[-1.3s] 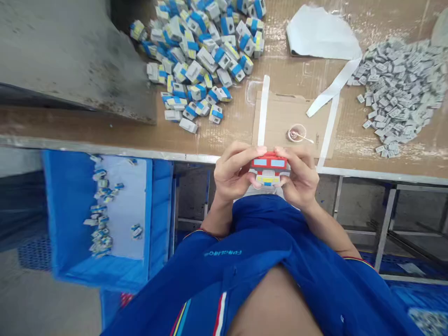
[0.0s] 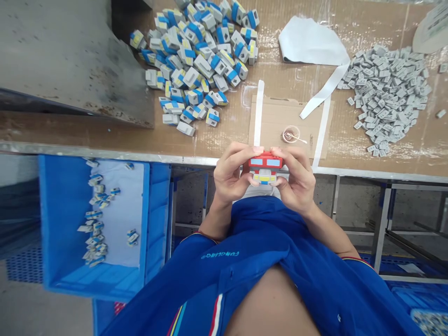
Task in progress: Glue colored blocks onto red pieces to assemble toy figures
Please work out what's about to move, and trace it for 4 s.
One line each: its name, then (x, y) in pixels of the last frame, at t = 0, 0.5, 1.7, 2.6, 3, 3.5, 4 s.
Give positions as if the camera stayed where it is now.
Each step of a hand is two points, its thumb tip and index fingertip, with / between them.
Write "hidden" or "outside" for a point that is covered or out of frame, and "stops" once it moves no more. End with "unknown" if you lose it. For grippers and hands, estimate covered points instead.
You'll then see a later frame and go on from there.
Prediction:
left hand: (258, 188)/(258, 151) (249, 157)/(266, 152) (268, 192)/(257, 153) (267, 198)/(261, 156) (266, 195)/(259, 156) (253, 180)/(252, 150) (260, 178)/(269, 164)
right hand: (273, 183)/(270, 149) (260, 175)/(261, 148) (271, 184)/(276, 151) (274, 189)/(278, 157) (273, 188)/(274, 156) (263, 186)/(284, 146) (252, 180)/(262, 139)

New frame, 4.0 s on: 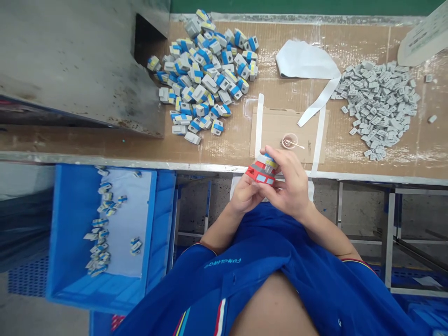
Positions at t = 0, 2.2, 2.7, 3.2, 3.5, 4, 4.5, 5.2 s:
red toy torso with blue, yellow and gray block: (262, 171) outside outside outside outside outside hidden hidden
red toy torso piece with blue windows: hidden hidden hidden outside (176, 156) (263, 141) (268, 153) (269, 151)
right hand: (253, 183)/(262, 145) (352, 126)/(354, 126) (342, 133)/(338, 133) (346, 134)/(339, 135) (346, 131)/(340, 132) (347, 131)/(339, 134) (295, 146)/(292, 144) (310, 131)/(308, 135)

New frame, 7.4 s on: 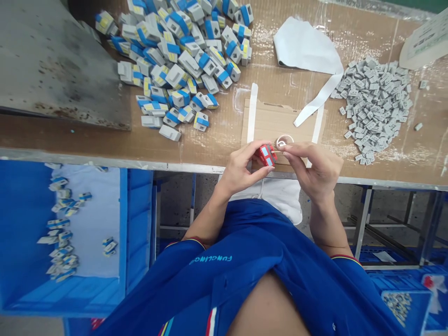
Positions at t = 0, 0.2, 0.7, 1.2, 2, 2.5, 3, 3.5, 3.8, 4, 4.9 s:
red toy torso piece with blue windows: (266, 156) (266, 155) (263, 154) (264, 154) (265, 155) (268, 160) (268, 161) (266, 160) (268, 162) (271, 166) (269, 167)
cotton swab glue applicator: (282, 152) (283, 154) (292, 143) stops
small gray grille piece: hidden hidden hidden hidden hidden (318, 150) (278, 160) (274, 159) (274, 162) (276, 167) (275, 170)
left hand: (274, 171)/(273, 147) (274, 170)/(272, 144) (270, 170)/(269, 142) (270, 170)/(269, 143) (272, 172)/(272, 144) (273, 176)/(275, 146) (273, 181)/(277, 148) (271, 176)/(274, 146) (271, 178)/(275, 148) (270, 183)/(279, 150) (268, 183)/(278, 151)
right hand: (284, 155)/(279, 157) (284, 157)/(281, 159) (297, 144)/(293, 133) (337, 112)/(332, 113) (325, 141)/(320, 131) (314, 150)/(316, 147) (275, 160)/(281, 158) (273, 158)/(273, 163) (276, 163)/(275, 160) (275, 169)/(277, 167) (271, 171)/(276, 175)

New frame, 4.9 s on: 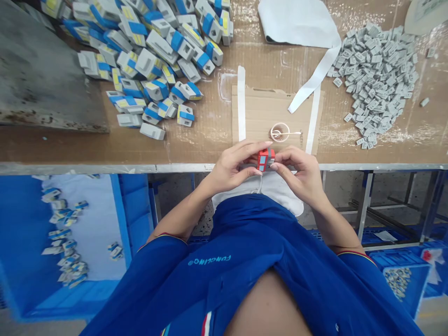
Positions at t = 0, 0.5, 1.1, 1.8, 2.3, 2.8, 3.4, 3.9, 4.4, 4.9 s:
red toy torso piece with blue windows: (265, 160) (263, 161) (265, 163) (264, 159) (263, 158) (261, 154) (263, 158) (263, 159) (263, 158) (253, 153)
small gray grille piece: (271, 162) (270, 162) (272, 165) (270, 160) (269, 159) hidden hidden hidden hidden (246, 153)
left hand: (265, 178)/(273, 142) (265, 177)/(272, 147) (264, 179)/(275, 149) (264, 177)/(271, 140) (263, 171)/(271, 139) (261, 169)/(269, 142) (263, 171)/(270, 153) (263, 170)/(270, 153) (265, 172)/(270, 153) (250, 164)/(263, 139)
right hand: (267, 165)/(273, 168) (261, 165)/(277, 170) (266, 169)/(278, 173) (264, 165)/(272, 169) (266, 163)/(272, 168) (267, 165)/(268, 168) (268, 167)/(271, 176) (269, 166)/(269, 175) (268, 168)/(268, 173) (262, 170)/(256, 167)

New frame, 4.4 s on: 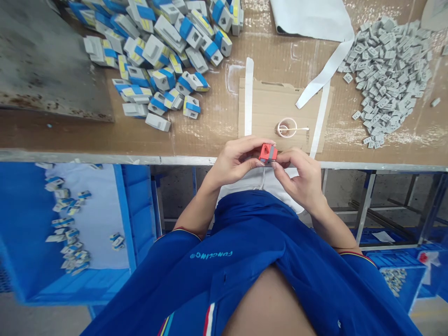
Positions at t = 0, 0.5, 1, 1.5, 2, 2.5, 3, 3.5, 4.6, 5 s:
red toy torso piece with blue windows: (268, 153) (259, 147) (258, 145) (266, 151) (269, 158) (264, 150) (265, 149) stops
small gray grille piece: hidden (252, 147) hidden hidden hidden (264, 143) (266, 152) (270, 152) stops
left hand: (270, 167)/(276, 148) (256, 158)/(270, 133) (257, 157)/(269, 134) (266, 164)/(272, 146) (274, 177)/(281, 148) (272, 167)/(273, 143) (273, 163)/(269, 140) (275, 163)/(266, 144) (273, 161)/(273, 136) (274, 163)/(275, 137)
right hand: (273, 163)/(273, 169) (268, 165)/(262, 162) (262, 160)/(263, 164) (269, 160)/(276, 171) (277, 167)/(282, 174) (300, 137)/(306, 126) (300, 123)/(292, 123) (300, 123)/(291, 127) (316, 112)/(306, 120) (315, 111)/(307, 121)

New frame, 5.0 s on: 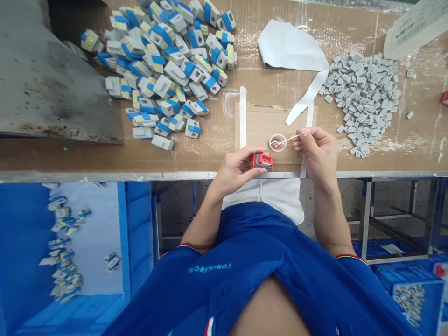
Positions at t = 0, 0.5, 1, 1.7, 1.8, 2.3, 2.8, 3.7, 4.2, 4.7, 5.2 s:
cotton swab glue applicator: (288, 139) (287, 138) (282, 153) (279, 154) (280, 154) (280, 156) (281, 161) (277, 166) (278, 166) (293, 147) (277, 163)
right hand: (300, 128)/(296, 135) (300, 127)/(295, 137) (288, 148)/(288, 152) (282, 149)/(283, 153) (283, 149)/(283, 153) (282, 155)/(280, 159) (285, 162)/(283, 165) (276, 168)/(275, 171) (280, 169)/(278, 171) (309, 147)/(304, 149) (281, 163)/(274, 163)

